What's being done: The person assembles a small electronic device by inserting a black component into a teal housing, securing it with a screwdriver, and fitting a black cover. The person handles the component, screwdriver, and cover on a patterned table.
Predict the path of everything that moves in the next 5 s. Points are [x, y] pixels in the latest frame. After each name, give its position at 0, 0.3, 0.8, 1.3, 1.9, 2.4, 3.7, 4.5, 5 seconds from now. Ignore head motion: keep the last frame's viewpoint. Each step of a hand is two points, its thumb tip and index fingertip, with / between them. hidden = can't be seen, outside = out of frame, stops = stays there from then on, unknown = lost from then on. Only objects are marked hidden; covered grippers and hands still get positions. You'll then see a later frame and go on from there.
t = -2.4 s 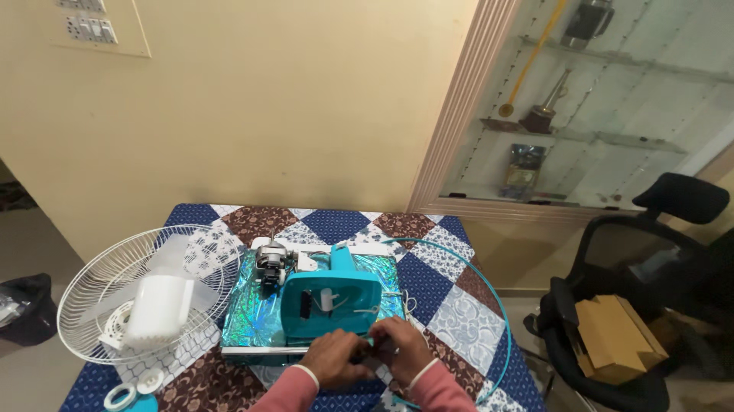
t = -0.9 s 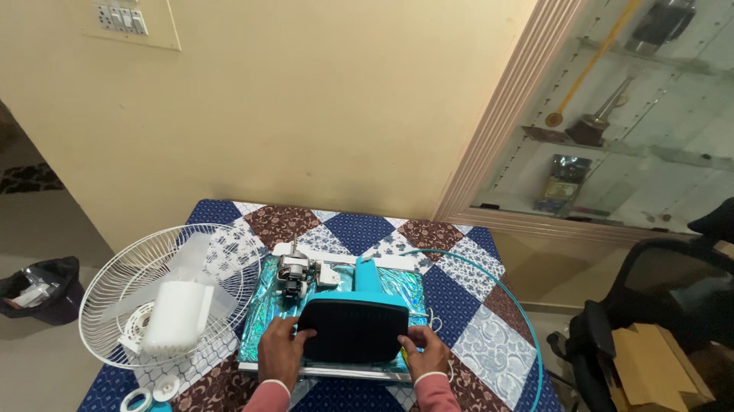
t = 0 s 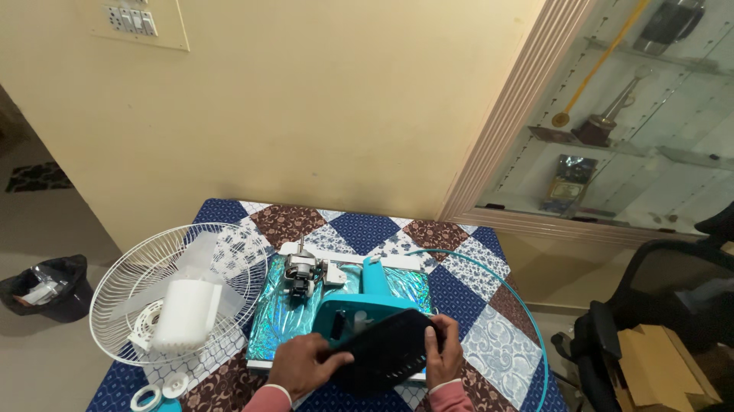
black vented base cover: [384, 353] [363, 378] [360, 359] [367, 339] [366, 333] [376, 334] [372, 343] [381, 297] [387, 285]
teal fan base housing: [365, 309] [365, 309] [365, 309] [368, 301] [370, 295] [377, 297] [375, 306] [386, 305] [387, 313]
left hand: [352, 359]/[324, 362] [370, 377]/[374, 353] [329, 372]/[325, 357] [325, 349]/[305, 333] [325, 336]/[308, 310] [331, 341]/[316, 314] [326, 346]/[319, 322] [333, 300]/[328, 280] [336, 278]/[334, 256]
right hand: [428, 329]/[431, 322] [377, 358]/[371, 347] [404, 353]/[416, 336] [411, 334]/[424, 323] [414, 329]/[422, 320] [423, 327]/[432, 320] [416, 337]/[422, 310] [429, 278]/[430, 259] [437, 272]/[436, 253]

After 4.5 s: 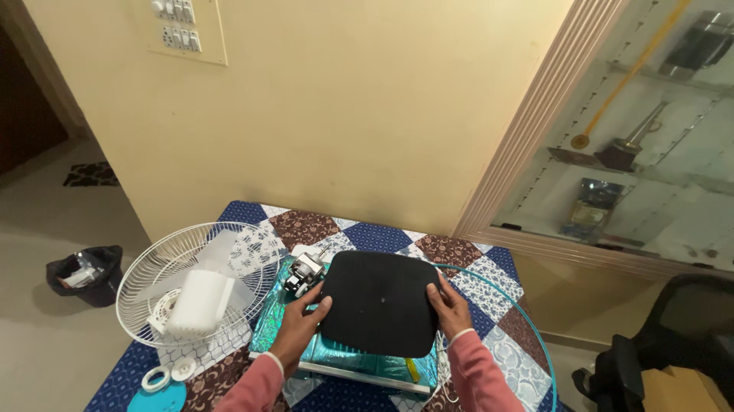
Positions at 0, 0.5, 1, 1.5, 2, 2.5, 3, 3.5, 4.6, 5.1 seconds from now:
black vented base cover: [381, 302] [387, 290] [382, 285] [377, 282] [373, 277] [464, 278] [432, 308] [370, 291] [367, 280] [366, 286]
teal fan base housing: [380, 307] [380, 313] [377, 235] [365, 231] [352, 234] [371, 282] [363, 282] [363, 302] hidden [369, 239]
left hand: [332, 298]/[330, 280] [334, 275]/[337, 256] [332, 268]/[322, 241] [330, 259]/[331, 242] [325, 260]/[319, 248] [323, 260]/[331, 259] [327, 257]/[347, 254] [347, 272]/[350, 281] [310, 258]/[321, 264] [315, 263]/[316, 245]
right hand: [431, 288]/[434, 270] [438, 283]/[440, 265] [431, 275]/[440, 259] [424, 270]/[440, 254] [398, 296]/[417, 296] [516, 259]/[512, 255] [434, 254]/[445, 238] [351, 245]/[354, 225] [420, 291]/[423, 270] [419, 281]/[425, 266]

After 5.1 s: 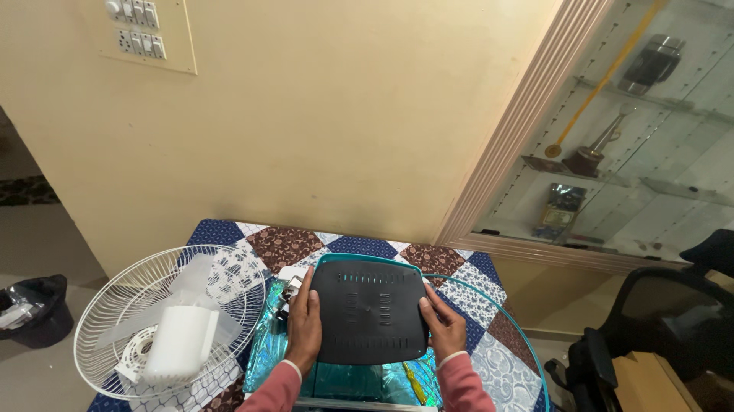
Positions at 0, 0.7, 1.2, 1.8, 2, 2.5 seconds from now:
black vented base cover: [368, 311] [386, 315] [392, 321] [399, 321] [396, 321] [397, 314]
teal fan base housing: [367, 261] [384, 261] [386, 265] [384, 267] [381, 265] [372, 264]
left hand: [313, 292]/[311, 270] [353, 348]/[325, 272] [348, 381]/[333, 281] [358, 382]/[341, 278] [360, 379]/[342, 274] [358, 367]/[345, 277]
right hand: [422, 302]/[426, 285] [448, 299]/[451, 307] [453, 301]/[453, 320] [468, 302]/[459, 316] [459, 302]/[455, 329] [454, 302]/[455, 329]

